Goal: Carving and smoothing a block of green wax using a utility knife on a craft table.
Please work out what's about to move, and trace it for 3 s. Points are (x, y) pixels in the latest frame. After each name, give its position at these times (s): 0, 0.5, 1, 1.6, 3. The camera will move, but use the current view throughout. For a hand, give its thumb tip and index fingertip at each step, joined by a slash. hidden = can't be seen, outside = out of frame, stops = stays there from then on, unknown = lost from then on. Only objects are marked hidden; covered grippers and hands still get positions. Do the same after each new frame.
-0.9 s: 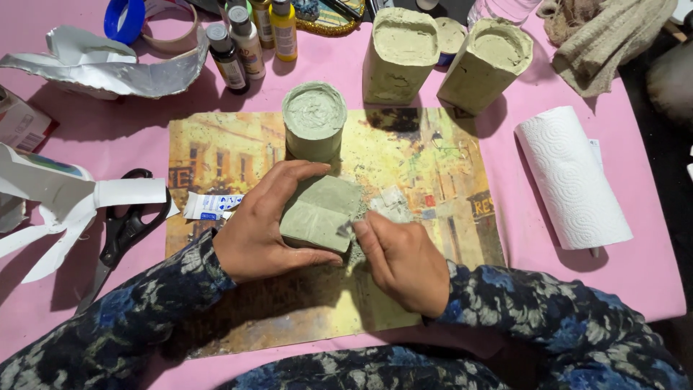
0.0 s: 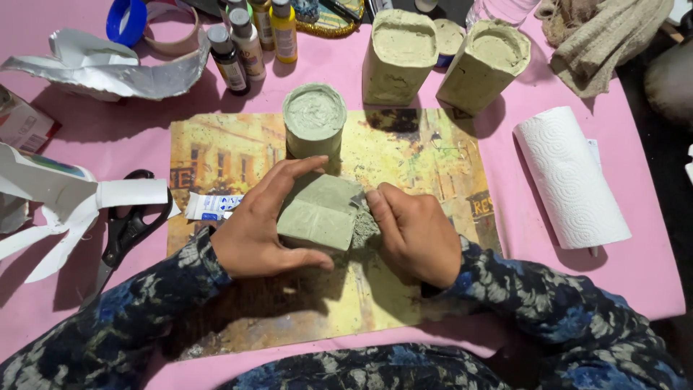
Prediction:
small utility knife blade: (362, 202) (376, 185) (360, 205) (359, 208) (384, 188)
left hand: (331, 268)/(326, 161) (349, 266)/(340, 205) (347, 261)/(310, 152) (346, 261)/(309, 152) (329, 155)/(335, 43)
right hand: (371, 196)/(380, 217) (383, 181)/(397, 200) (366, 204)/(386, 217) (364, 207)/(382, 223) (391, 184)/(400, 203)

